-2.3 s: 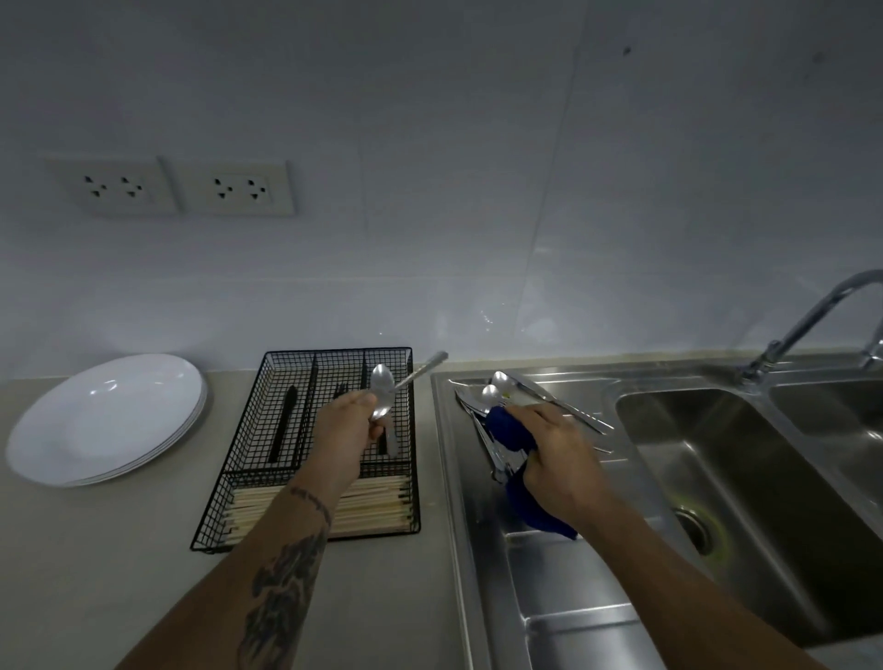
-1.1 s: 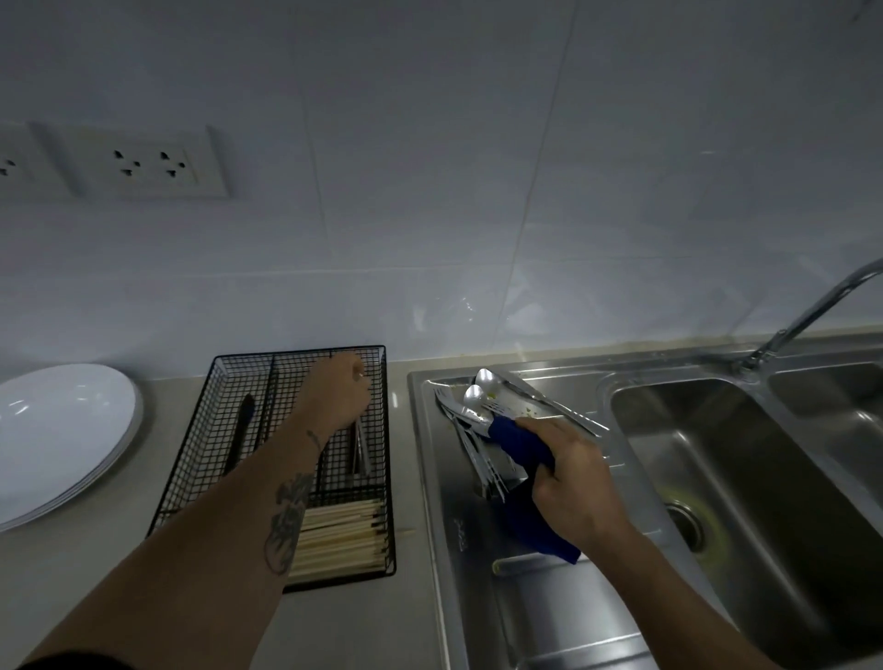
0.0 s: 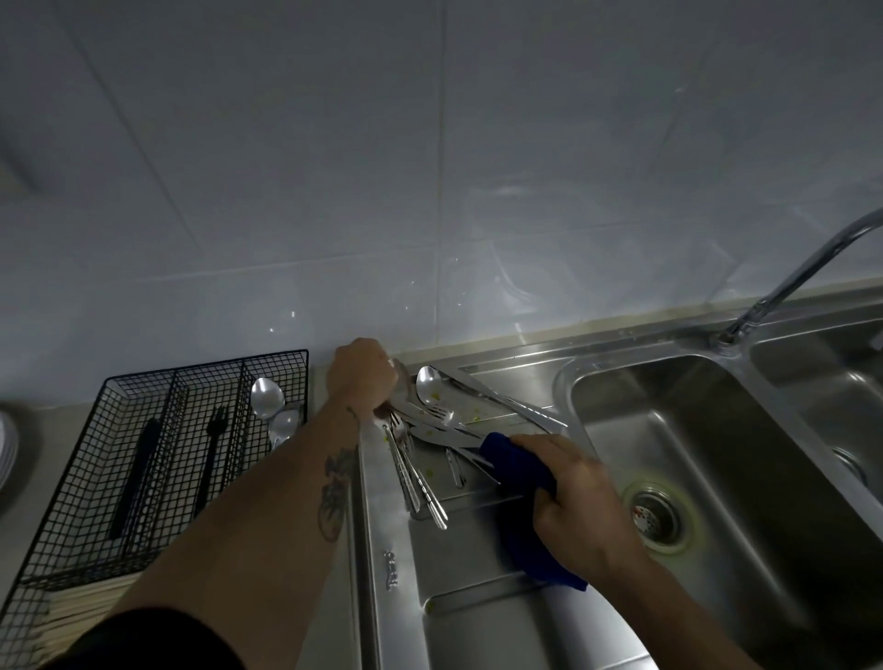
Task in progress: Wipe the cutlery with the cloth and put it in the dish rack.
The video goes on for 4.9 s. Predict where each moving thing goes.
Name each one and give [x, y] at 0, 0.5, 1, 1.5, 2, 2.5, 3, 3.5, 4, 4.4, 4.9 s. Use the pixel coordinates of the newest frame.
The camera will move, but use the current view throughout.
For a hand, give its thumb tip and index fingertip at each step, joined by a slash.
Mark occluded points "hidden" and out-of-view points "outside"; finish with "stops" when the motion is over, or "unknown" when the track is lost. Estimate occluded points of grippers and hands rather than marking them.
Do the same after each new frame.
blue cloth: [527, 508] [498, 511] [479, 528] [497, 514] [472, 548] [511, 548] [531, 519] [510, 502] [508, 526] [509, 527] [501, 569]
steel tablespoon: [417, 402] [390, 392] [344, 402] [432, 506] [444, 555] [453, 565] [462, 529] [456, 533] [459, 516] [458, 524] [422, 481]
left hand: [385, 361]/[383, 368] [345, 353]/[347, 347] [288, 388]/[302, 392] [368, 480]/[375, 475] [373, 520]/[390, 503] [375, 531]/[381, 509] [382, 497]/[398, 515] [397, 507]/[413, 484] [389, 498]/[408, 479] [421, 510]/[448, 470] [373, 437]/[370, 421]
right hand: [549, 499]/[508, 440] [520, 503]/[480, 445] [500, 510]/[461, 449] [518, 562]/[483, 480] [503, 564]/[471, 473] [524, 556]/[521, 490] [555, 517]/[529, 458] [535, 552]/[504, 468] [524, 536]/[509, 463] [536, 534]/[514, 471] [523, 535]/[502, 470]

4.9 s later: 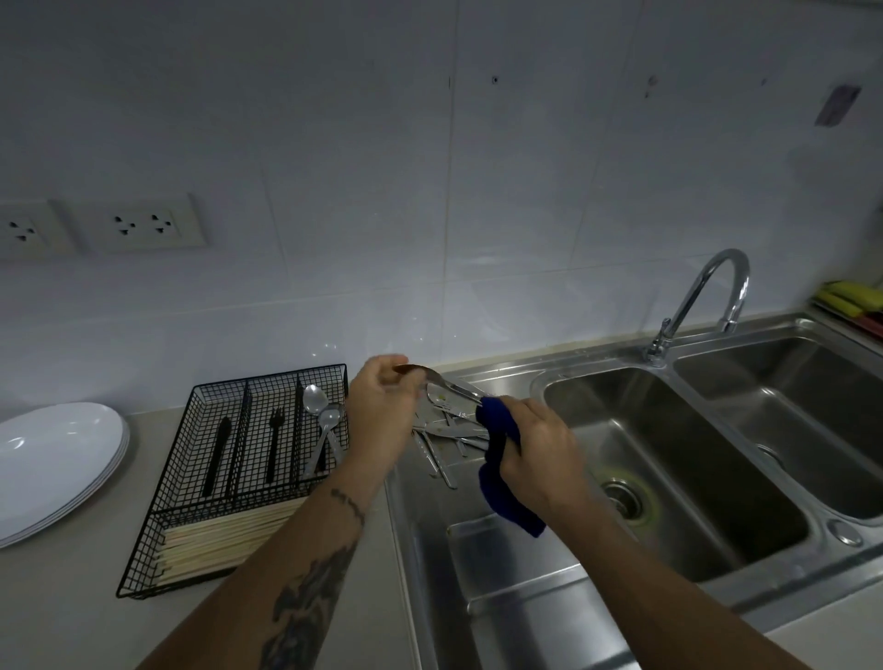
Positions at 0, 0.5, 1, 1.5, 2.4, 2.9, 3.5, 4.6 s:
blue cloth: [499, 463] [515, 473] [500, 435] [504, 427] [485, 438] [526, 447] [516, 440] [433, 446]
steel tablespoon: [453, 385] [439, 387] [467, 422] [469, 427] [455, 408] [466, 422] [454, 434] [315, 414]
left hand: [419, 374]/[417, 366] [427, 407]/[444, 419] [448, 427]/[450, 441] [452, 428]/[452, 445] [447, 412]/[452, 424] [457, 430]/[464, 431] [432, 430]/[431, 450] [312, 422]/[318, 424]
right hand: [512, 439]/[496, 401] [525, 446]/[513, 412] [517, 456]/[500, 413] [513, 468]/[499, 425] [505, 450]/[488, 398] [545, 437]/[524, 390] [530, 450]/[512, 399] [453, 442]/[426, 407]

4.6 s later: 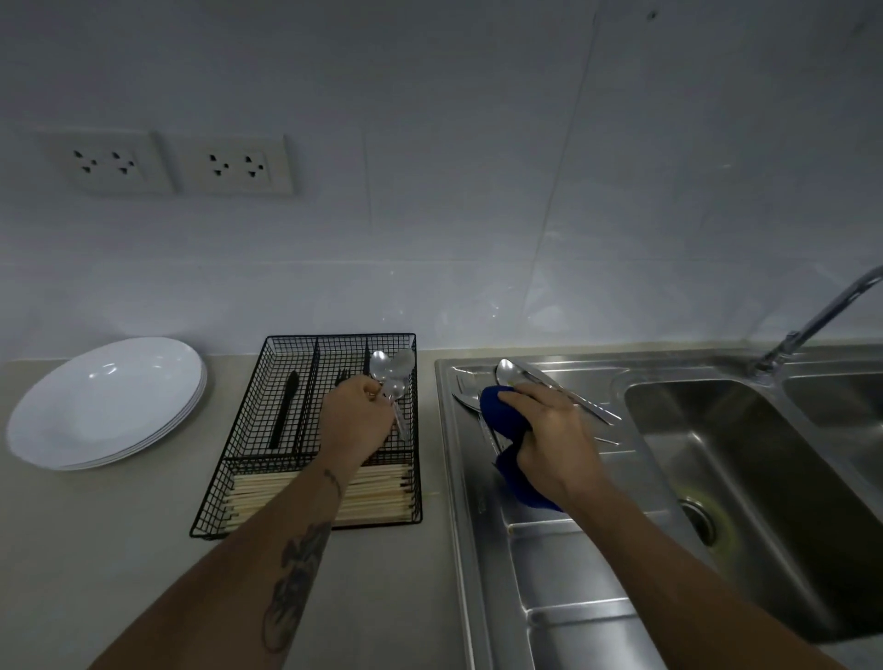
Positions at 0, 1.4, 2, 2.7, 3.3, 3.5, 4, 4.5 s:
blue cloth: [509, 442] [593, 446] [580, 446] [580, 466] [590, 429] [586, 420] [620, 466] [659, 475]
steel tablespoon: [541, 388] [541, 388] [554, 379] [499, 368] [515, 348] [562, 403] [583, 490] [614, 461]
left hand: [383, 396]/[390, 398] [495, 371]/[498, 377] [509, 368]/[500, 362] [466, 330]/[465, 327] [481, 320]/[489, 309] [533, 363]/[543, 357] [580, 439]/[598, 430] [614, 455]/[609, 466]
right hand: [532, 442]/[506, 398] [620, 440]/[589, 399] [603, 442]/[577, 404] [594, 447]/[570, 417] [614, 421]/[584, 380] [614, 426]/[589, 379] [649, 491]/[621, 433] [685, 487]/[670, 451]

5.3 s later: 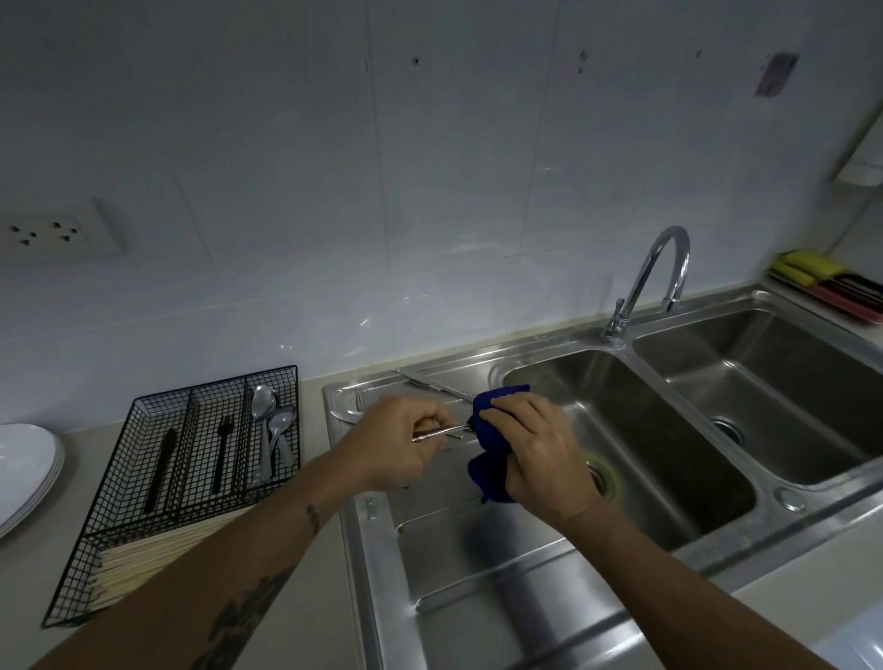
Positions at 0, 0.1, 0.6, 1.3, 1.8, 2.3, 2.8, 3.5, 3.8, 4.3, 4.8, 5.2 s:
blue cloth: [491, 439] [491, 447] [516, 465] [472, 427] [476, 454] [465, 429] [453, 408] [464, 409] [480, 431] [490, 453] [503, 455] [473, 414]
steel tablespoon: [444, 431] [449, 429] [458, 432] [437, 410] [439, 424] [429, 412] [426, 400] [433, 416] [439, 421] [454, 412] [442, 443] [447, 403]
left hand: [447, 436]/[455, 433] [439, 435]/[448, 431] [416, 439]/[430, 439] [427, 408]/[448, 410] [431, 421]/[432, 439] [418, 414]/[426, 427] [416, 402]/[419, 417] [427, 414]/[428, 428] [428, 418]/[433, 431] [443, 415]/[439, 424] [416, 422]/[430, 414] [401, 408]/[415, 389]
right hand: [496, 449]/[489, 414] [501, 444]/[490, 419] [536, 447]/[497, 413] [489, 455]/[461, 393] [497, 455]/[466, 397] [485, 404]/[467, 364] [470, 405]/[450, 359] [468, 417]/[456, 380] [470, 428]/[461, 383] [478, 411]/[470, 393] [505, 415]/[494, 380] [485, 462]/[477, 397]

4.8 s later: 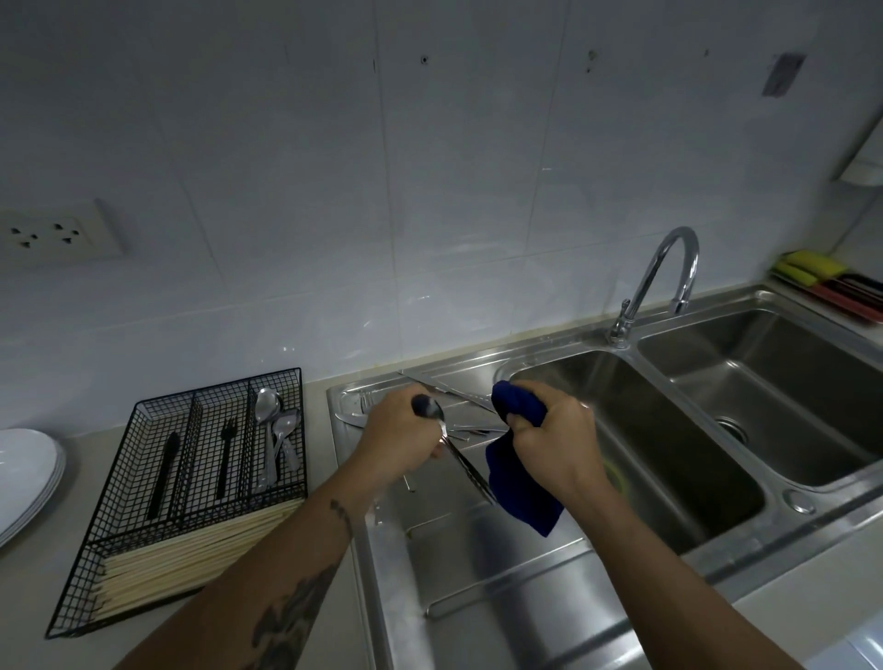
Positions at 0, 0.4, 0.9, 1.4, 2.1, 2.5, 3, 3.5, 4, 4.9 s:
blue cloth: [515, 460] [483, 418] [510, 407] [482, 417] [457, 413] [355, 500] [406, 488] [441, 484] [490, 482] [495, 460]
steel tablespoon: [454, 449] [458, 408] [474, 422] [471, 404] [426, 419] [301, 424] [259, 421] [283, 418] stops
left hand: [426, 427]/[440, 419] [411, 412]/[425, 393] [448, 418]/[458, 413] [439, 396]/[455, 401] [379, 411]/[396, 408] [275, 423]/[286, 418] [247, 404]/[249, 420] [298, 413]/[307, 410] [387, 425]/[394, 430] [390, 436]/[401, 421]
right hand: [517, 420]/[505, 384] [496, 467]/[488, 401] [528, 437]/[510, 395] [495, 442]/[483, 388] [476, 444]/[455, 400] [357, 463]/[332, 446] [417, 456]/[389, 439] [448, 451]/[425, 431] [490, 451]/[466, 429] [497, 431]/[477, 417]

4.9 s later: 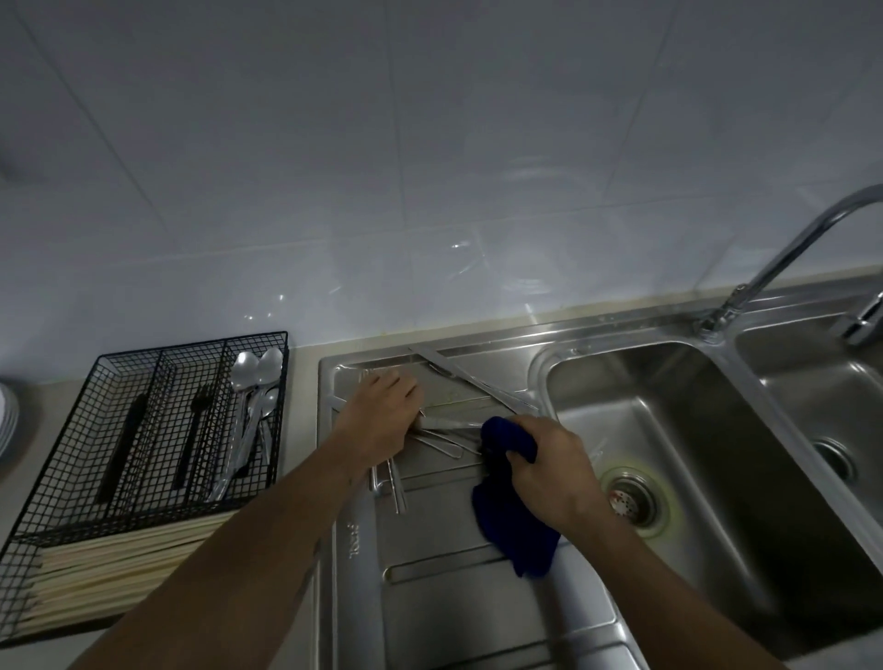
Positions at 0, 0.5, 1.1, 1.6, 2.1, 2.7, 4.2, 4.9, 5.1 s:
blue cloth: [510, 500] [495, 515] [488, 530] [447, 430] [431, 457] [343, 531] [393, 518] [433, 501] [478, 535]
steel fork: [455, 426] [434, 448] [410, 416] [411, 411] [394, 470] [366, 495] [364, 502] [369, 496] [372, 486]
left hand: [386, 433]/[402, 416] [389, 445]/[394, 428] [362, 422]/[369, 411] [368, 400]/[385, 396] [355, 471]/[374, 456] [293, 465]/[309, 467] [353, 497]/[363, 518] [346, 505]/[356, 510] [326, 475]/[348, 488]
right hand: [520, 459]/[495, 436] [482, 486]/[452, 469] [474, 492]/[457, 467] [461, 424]/[448, 373] [465, 494]/[432, 437] [356, 558]/[343, 471] [421, 527]/[397, 458] [452, 529]/[429, 458] [512, 496]/[499, 437]

